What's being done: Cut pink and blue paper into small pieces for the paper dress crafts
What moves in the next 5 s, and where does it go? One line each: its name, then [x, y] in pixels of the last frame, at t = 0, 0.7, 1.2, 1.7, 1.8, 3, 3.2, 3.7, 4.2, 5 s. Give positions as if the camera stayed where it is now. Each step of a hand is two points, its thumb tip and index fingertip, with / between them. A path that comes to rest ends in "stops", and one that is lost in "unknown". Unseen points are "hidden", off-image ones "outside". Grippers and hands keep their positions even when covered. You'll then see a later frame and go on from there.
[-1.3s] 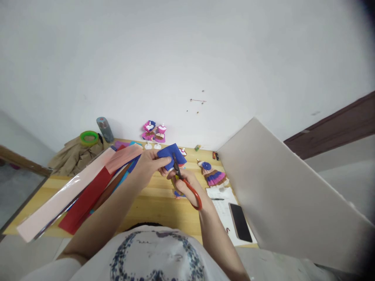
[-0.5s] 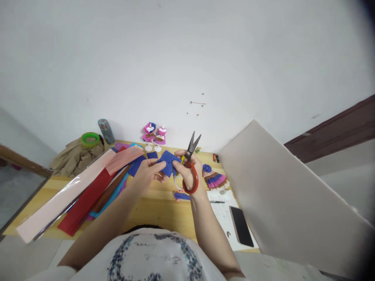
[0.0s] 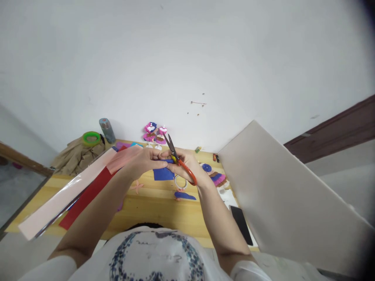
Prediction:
scissors with red and yellow handles: [178, 161] [174, 174] [176, 171] [174, 170] [174, 170] [176, 168] [176, 169] [176, 170] [176, 169] [179, 170]
blue paper piece: [165, 169] [167, 144] [171, 144] [172, 146] [172, 147] [176, 151] [176, 152] [175, 152] stops
left hand: [169, 166]/[166, 165] [164, 140]/[161, 144] [169, 139]/[164, 143] [172, 142]/[167, 146] [172, 143]/[167, 146] [177, 148]/[170, 150] [176, 149]/[170, 152] stops
right hand: [163, 166]/[161, 158] [174, 166]/[159, 174] [166, 165]/[165, 164] [166, 169]/[171, 153] [166, 170]/[173, 152] [165, 166]/[175, 155] [165, 166]/[175, 155] [164, 165]/[173, 157] [164, 165]/[171, 167] [168, 166]/[170, 172]

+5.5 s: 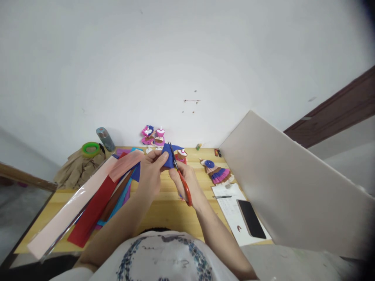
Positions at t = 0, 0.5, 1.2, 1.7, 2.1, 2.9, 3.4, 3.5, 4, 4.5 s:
blue paper piece: [169, 155] [169, 155] [168, 157] [168, 158] [165, 161] [166, 165] [167, 168] stops
left hand: [170, 152]/[167, 154] [173, 152]/[170, 156] [172, 153]/[169, 157] [172, 152]/[167, 159] [171, 154]/[166, 159] [172, 158]/[168, 163] [174, 160]/[169, 166] stops

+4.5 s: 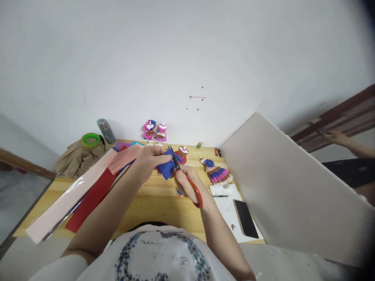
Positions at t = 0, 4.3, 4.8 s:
scissors with red and yellow handles: [182, 172] [175, 170] [189, 166]
blue paper piece: [168, 165] [166, 152] [163, 156]
left hand: [177, 158]/[170, 163] [171, 148]/[167, 155] [169, 149]/[167, 152]
right hand: [173, 169]/[172, 182] [167, 162]/[164, 172] [178, 160]/[177, 166]

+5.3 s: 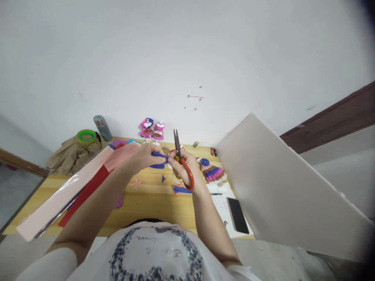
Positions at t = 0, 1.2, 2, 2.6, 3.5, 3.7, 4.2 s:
scissors with red and yellow handles: [180, 160] [180, 163] [172, 173] [172, 171] stops
blue paper piece: [159, 157] [157, 151] [159, 143] stops
left hand: [167, 161]/[166, 164] [167, 154]/[161, 165] [166, 147]/[161, 152] [166, 146]/[161, 152] [165, 147]/[160, 152] [166, 147]/[159, 152] [163, 148]/[157, 152]
right hand: [165, 159]/[171, 162] [168, 152]/[168, 159] [164, 168]/[161, 174] [163, 169]/[162, 171] [163, 168]/[165, 176] stops

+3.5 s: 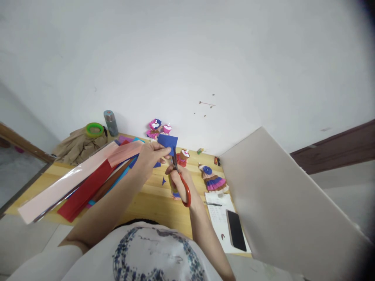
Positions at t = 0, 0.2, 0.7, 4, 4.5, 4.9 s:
left hand: [175, 149]/[169, 154] [176, 150]/[168, 153] [172, 150]/[166, 153] [168, 151]/[166, 147] [165, 149]/[163, 148] [165, 154]/[164, 150]

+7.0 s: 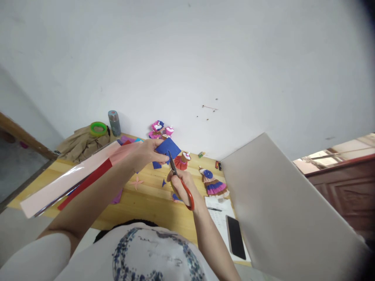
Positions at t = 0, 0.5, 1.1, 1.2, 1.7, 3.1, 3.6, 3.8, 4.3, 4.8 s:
left hand: [169, 160]/[172, 154] [168, 161]/[172, 156] [168, 161]/[171, 157] [168, 158]/[168, 157] [166, 156]/[166, 153] [168, 156]/[169, 149] [168, 156]/[169, 149] [169, 157]/[170, 148] [170, 156]/[170, 148] [169, 151]/[165, 152]

